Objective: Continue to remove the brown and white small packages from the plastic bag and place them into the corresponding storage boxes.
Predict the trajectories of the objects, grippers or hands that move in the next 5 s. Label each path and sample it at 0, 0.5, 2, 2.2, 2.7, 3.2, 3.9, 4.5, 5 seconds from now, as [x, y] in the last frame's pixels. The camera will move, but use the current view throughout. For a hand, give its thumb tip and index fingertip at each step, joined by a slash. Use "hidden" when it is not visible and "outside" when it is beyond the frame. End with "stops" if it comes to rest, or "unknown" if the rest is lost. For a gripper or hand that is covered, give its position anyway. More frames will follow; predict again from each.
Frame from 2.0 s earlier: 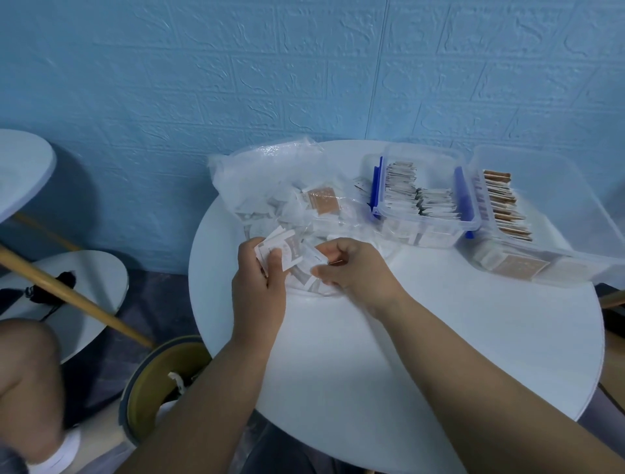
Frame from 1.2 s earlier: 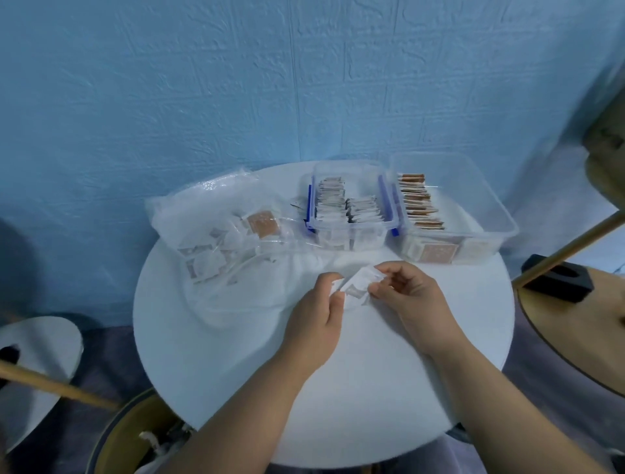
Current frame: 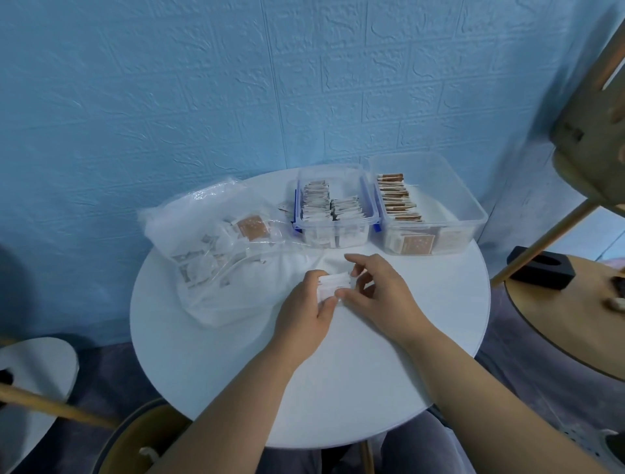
small stack of white packets: [335, 285] [336, 279] [344, 167] [340, 182] [339, 194] [340, 193] [345, 196] stops
left hand: [335, 292]/[327, 271] [330, 287]/[321, 256] [339, 220]/[307, 207] [338, 222]/[304, 205] [338, 226]/[303, 203] [342, 228]/[302, 201] [344, 227]/[304, 201] [340, 222]/[304, 200] [345, 221]/[303, 200]
right hand: [338, 290]/[341, 258] [340, 284]/[338, 250] [344, 174]/[342, 161] [341, 184]/[336, 172] [341, 193]/[333, 183] [342, 194]/[333, 186] [337, 186]/[336, 192] [331, 193]/[332, 197] [332, 194]/[333, 195]

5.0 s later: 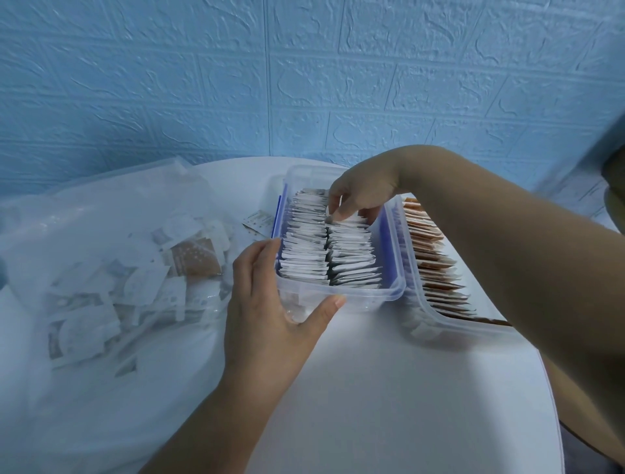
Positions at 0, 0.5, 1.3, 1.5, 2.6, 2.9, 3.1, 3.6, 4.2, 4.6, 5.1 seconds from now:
clear plastic bag of packets: [122, 298] [122, 298] [134, 292] [125, 330] [161, 327] [159, 337] [160, 339] [165, 278] [153, 273] stops
small stack of white packets: hidden hidden hidden hidden hidden hidden hidden hidden hidden [165, 386] [91, 394]
brown and white packet: [194, 257] [194, 257] [194, 257] [194, 257] [194, 257] [194, 257] [194, 257] [194, 257] [216, 312] [230, 350] [217, 378]
left hand: [350, 294]/[283, 236] [339, 297]/[286, 238] [116, 425]/[132, 396] [47, 453]/[45, 429] outside [37, 276]/[53, 295] [37, 334]/[31, 361] [72, 266]/[66, 249] [184, 427]/[172, 377] [189, 414]/[162, 377] [63, 404]/[82, 428]
right hand: [329, 219]/[331, 218] [330, 222]/[332, 216] [197, 345]/[184, 337] [161, 389]/[158, 382] [201, 246]/[221, 243] [211, 205]/[232, 238] [205, 242]/[212, 257] [192, 243]/[213, 177] [201, 400]/[208, 342] [231, 365]/[215, 360] [230, 369]/[215, 371]

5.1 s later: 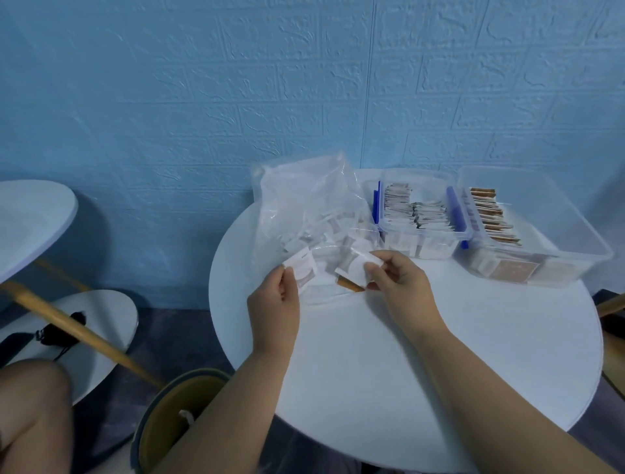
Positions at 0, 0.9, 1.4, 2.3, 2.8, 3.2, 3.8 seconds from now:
small stack of white packets: [301, 267] [283, 263] [320, 274] [371, 309] [374, 307] [369, 306] [403, 229]
left hand: [290, 269]/[296, 284] [280, 263]/[273, 260] [306, 270]/[304, 260] [370, 311]/[361, 273] [378, 312]/[369, 291] [367, 309]/[354, 271] [399, 232]/[387, 217]
right hand: [367, 264]/[363, 258] [320, 285]/[321, 256] [326, 281]/[332, 264] [375, 316]/[366, 281] [384, 309]/[371, 282] [380, 309]/[367, 281] [404, 232]/[395, 220]

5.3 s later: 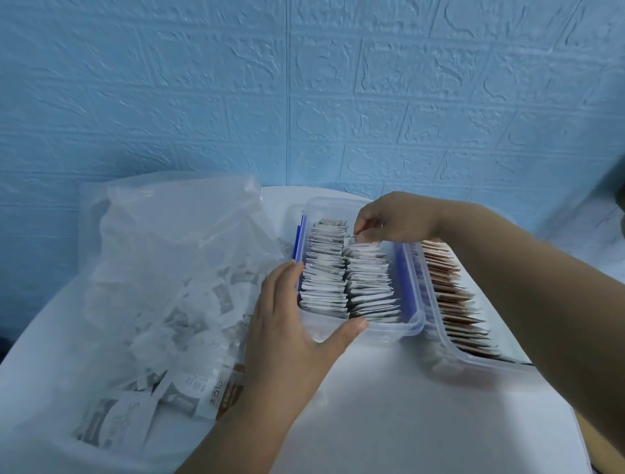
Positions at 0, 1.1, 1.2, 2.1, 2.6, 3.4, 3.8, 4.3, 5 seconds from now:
small stack of white packets: hidden hidden hidden hidden [157, 421] [186, 410] [113, 400] [134, 392] [116, 394]
brown and white packet: [227, 393] [246, 408] [235, 399] [224, 386] [243, 382] [243, 387] [247, 353] hidden hidden
left hand: [362, 321]/[306, 258] [152, 425]/[169, 394] [169, 422]/[174, 381] [156, 416]/[170, 383] [148, 430]/[162, 382] [201, 405]/[198, 379] [109, 399]/[96, 375] [122, 391]/[119, 372] [108, 385]/[83, 388]
right hand: [356, 238]/[355, 236] [230, 428]/[218, 422] [229, 403]/[210, 379] [192, 432]/[203, 355] [216, 424]/[203, 365] [231, 393]/[222, 367] [253, 368]/[241, 333] [196, 442]/[223, 365] [174, 441]/[190, 387]

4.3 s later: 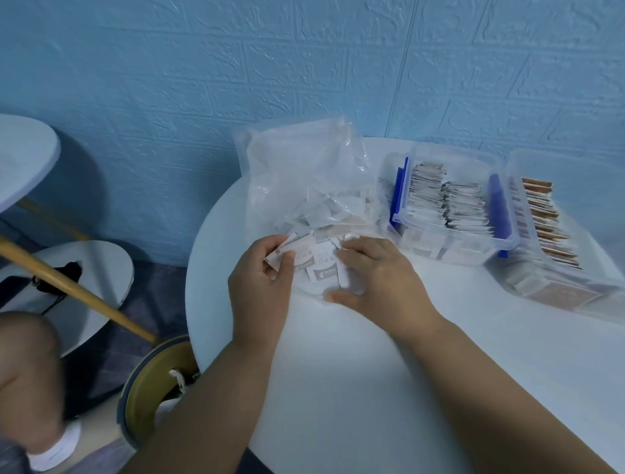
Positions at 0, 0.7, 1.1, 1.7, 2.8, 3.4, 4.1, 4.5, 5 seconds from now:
small stack of white packets: [293, 251] [286, 247] [287, 245] [313, 252] [351, 256] [440, 303] [433, 301] [432, 306] [423, 315]
left hand: [287, 248]/[285, 237] [281, 241]/[270, 237] [281, 242]/[277, 229] [310, 255]/[303, 235] [349, 258]/[347, 234] [427, 305]/[454, 287] [428, 312]/[451, 279] [422, 296]/[432, 284] [401, 287]/[412, 303]
right hand: [326, 296]/[340, 257] [316, 287]/[319, 265] [341, 246]/[340, 252] [342, 259]/[346, 250] [403, 249]/[404, 256] [464, 294]/[472, 301] [452, 308]/[439, 283] [442, 308]/[431, 275] [435, 313]/[424, 296]

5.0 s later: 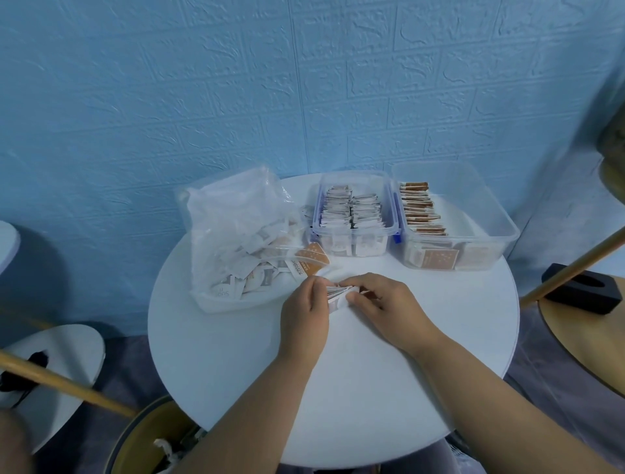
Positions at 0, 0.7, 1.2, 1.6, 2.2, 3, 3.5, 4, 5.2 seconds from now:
small stack of white packets: [340, 296] [339, 288] [341, 291] [345, 297] [364, 201] [363, 185] [362, 187] [360, 186] [355, 185]
left hand: [318, 279]/[331, 290] [336, 295]/[322, 260] [337, 299]/[338, 278] [340, 303]/[335, 298] [350, 211]/[344, 200] [341, 214]/[322, 202] [341, 213]/[322, 202] [343, 214]/[322, 200] [246, 292]/[245, 286]
right hand: [348, 293]/[337, 281] [342, 294]/[337, 269] [342, 297]/[334, 274] [348, 303]/[343, 294] [364, 202]/[357, 194] [368, 180]/[361, 177] [362, 189]/[358, 182] [364, 190]/[360, 185] [296, 276]/[288, 276]

